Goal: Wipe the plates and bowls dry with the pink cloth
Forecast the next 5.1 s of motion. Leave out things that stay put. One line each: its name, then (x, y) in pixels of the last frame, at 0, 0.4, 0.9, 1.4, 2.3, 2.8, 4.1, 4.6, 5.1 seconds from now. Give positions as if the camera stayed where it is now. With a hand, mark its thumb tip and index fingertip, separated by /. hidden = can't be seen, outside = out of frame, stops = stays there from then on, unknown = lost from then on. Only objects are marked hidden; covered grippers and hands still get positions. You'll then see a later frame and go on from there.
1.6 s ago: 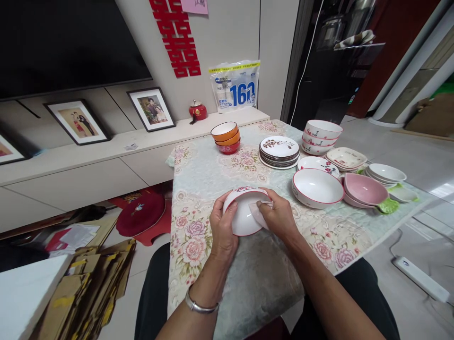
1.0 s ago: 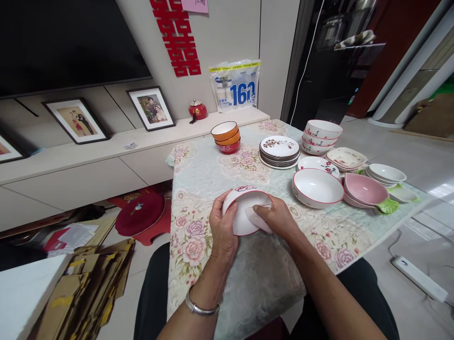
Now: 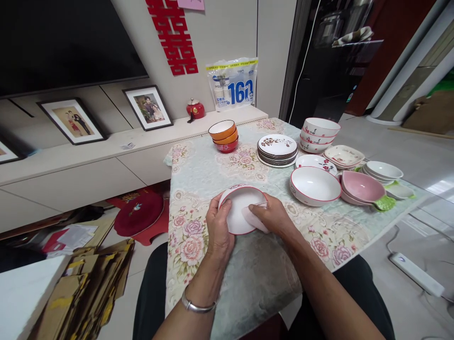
white bowl with red rim: (241, 209) (241, 209) (243, 206) (249, 203) (246, 204) (244, 205) (238, 205) (238, 201) (254, 197)
pink cloth: (255, 218) (254, 219) (256, 215) (260, 212) (258, 213) (257, 213) (250, 220) (258, 202) (246, 207)
left hand: (231, 199)/(227, 193) (231, 199)/(227, 192) (230, 202)/(227, 191) (244, 206)/(236, 189) (240, 203)/(231, 188) (238, 205)/(229, 189) (224, 198)/(223, 190) (224, 195)/(228, 192) (241, 199)/(241, 194)
right hand: (252, 206)/(249, 198) (252, 206)/(249, 198) (254, 202)/(253, 186) (262, 199)/(256, 188) (258, 200)/(253, 192) (257, 200)/(252, 188) (244, 207)/(242, 203) (264, 189)/(259, 182) (244, 205)/(238, 195)

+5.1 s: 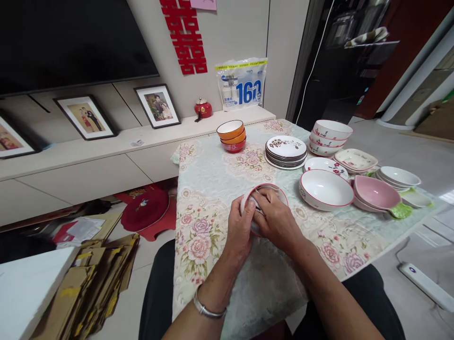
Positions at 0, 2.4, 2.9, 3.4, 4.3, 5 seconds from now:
white bowl with red rim: (264, 198) hidden (254, 197) stops
pink cloth: (255, 208) (245, 224) (252, 218) (256, 216) (255, 215) (251, 219)
right hand: (254, 206)/(247, 196) (249, 228)/(239, 225) (248, 222)/(241, 218) (247, 220)/(244, 217) (251, 215)/(247, 216) (245, 224)/(240, 220)

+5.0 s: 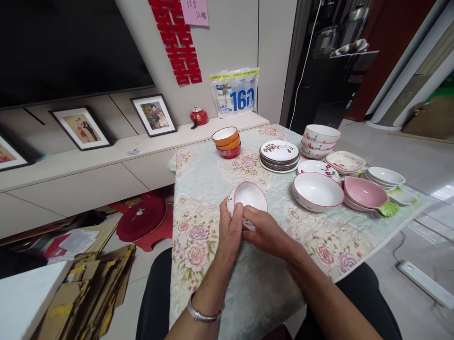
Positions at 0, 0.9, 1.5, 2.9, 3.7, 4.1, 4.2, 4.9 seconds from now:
white bowl with red rim: (247, 200) (227, 197) (287, 178) (321, 185) stops
pink cloth: (248, 224) (256, 210) (266, 218) (266, 218) (266, 218) (266, 218) (266, 218) (261, 207)
orange bowl: (225, 136) (225, 136) (225, 136) (225, 136) (222, 135) (222, 128) (223, 122) (227, 191)
left hand: (239, 203)/(235, 196) (210, 198)/(221, 191) (231, 198)/(240, 194) (238, 198)/(246, 200) (244, 201)/(246, 202) (241, 201)/(246, 200) (238, 200)/(243, 199) (211, 190)/(220, 183)
right hand: (241, 228)/(236, 225) (250, 211)/(249, 200) (289, 201)/(284, 203) (277, 186)/(271, 181) (224, 141)/(225, 143) (222, 134)/(223, 138) (222, 132)/(223, 136) (237, 206)/(231, 207)

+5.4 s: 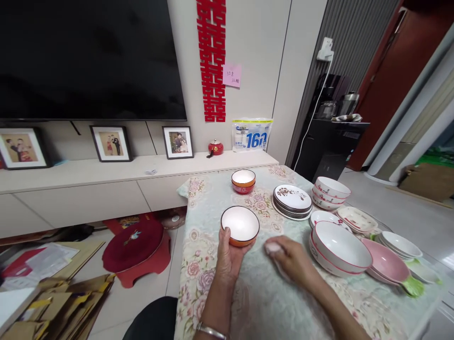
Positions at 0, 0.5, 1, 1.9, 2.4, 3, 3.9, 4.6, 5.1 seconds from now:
pink cloth: (273, 247) (253, 231) (252, 248) (248, 247) (246, 249) (249, 247) (246, 253) (249, 247) (253, 244)
orange bowl: (240, 227) (248, 230) (246, 227) (244, 225) (242, 225) (244, 227) (243, 227) (245, 227) (248, 228)
left hand: (230, 225)/(228, 217) (251, 232)/(240, 215) (243, 229)/(233, 216) (240, 229)/(228, 217) (241, 229)/(229, 219) (239, 229)/(231, 218) (235, 228)/(233, 219) (245, 231)/(230, 220) (236, 228)/(240, 220)
right hand: (273, 251)/(266, 246) (253, 233)/(244, 228) (246, 259)/(240, 250) (244, 248)/(241, 250) (248, 250)/(245, 253) (246, 250)/(247, 256) (251, 253)/(249, 256) (246, 251)/(248, 253) (249, 247)/(251, 252)

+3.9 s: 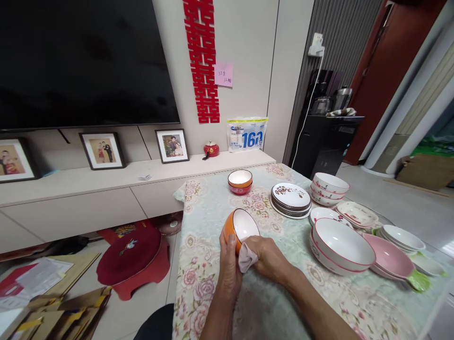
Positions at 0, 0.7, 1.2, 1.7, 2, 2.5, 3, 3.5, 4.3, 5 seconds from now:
pink cloth: (246, 257) (249, 251) (254, 247) (280, 239) (284, 235) (275, 221) (251, 254) (275, 236) (275, 239) (273, 239)
orange bowl: (241, 230) (243, 230) (246, 232) (255, 238) (258, 243) (253, 237) (246, 243) (261, 247) (259, 249) (260, 256)
left hand: (232, 232)/(231, 223) (243, 234)/(228, 223) (233, 233)/(238, 223) (234, 231)/(241, 228) (241, 238)/(245, 234) (248, 242)/(243, 240) (257, 249)/(246, 250) (258, 247)/(250, 257) (253, 246)/(246, 258) (256, 248)/(248, 260)
right hand: (251, 257)/(248, 261) (245, 256)/(247, 258) (248, 251)/(251, 256) (271, 218)/(272, 225) (272, 215)/(274, 222) (267, 225)/(262, 212) (254, 241)/(246, 228) (271, 216)/(263, 220) (269, 218)/(262, 221) (270, 220)/(266, 226)

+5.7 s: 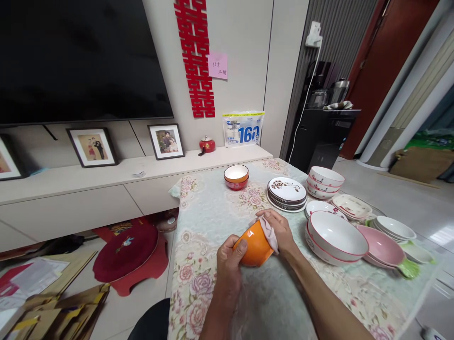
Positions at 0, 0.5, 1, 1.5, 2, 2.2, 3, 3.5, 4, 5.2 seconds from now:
pink cloth: (270, 232) (279, 232) (252, 246) (276, 231) (275, 230) (265, 236) (269, 229) (269, 237) (283, 231) (279, 231)
orange bowl: (255, 244) (260, 246) (243, 243) (257, 239) (259, 246) (254, 245) (254, 239) (254, 241) (258, 241) (256, 238)
left hand: (245, 240)/(242, 252) (253, 246)/(249, 249) (256, 245)/(249, 250) (250, 245)/(247, 246) (257, 250)/(249, 254) (258, 247)/(249, 253) (257, 245)/(251, 248) (260, 249)/(253, 252) (249, 243)/(249, 238) (248, 244)/(246, 239)
right hand: (265, 212)/(258, 216) (268, 212)/(264, 217) (253, 230)/(243, 224) (266, 212)/(260, 214) (268, 212)/(263, 215) (263, 217)/(256, 216) (268, 212)/(262, 214) (265, 214)/(259, 212) (271, 211)/(270, 219) (269, 211)/(265, 217)

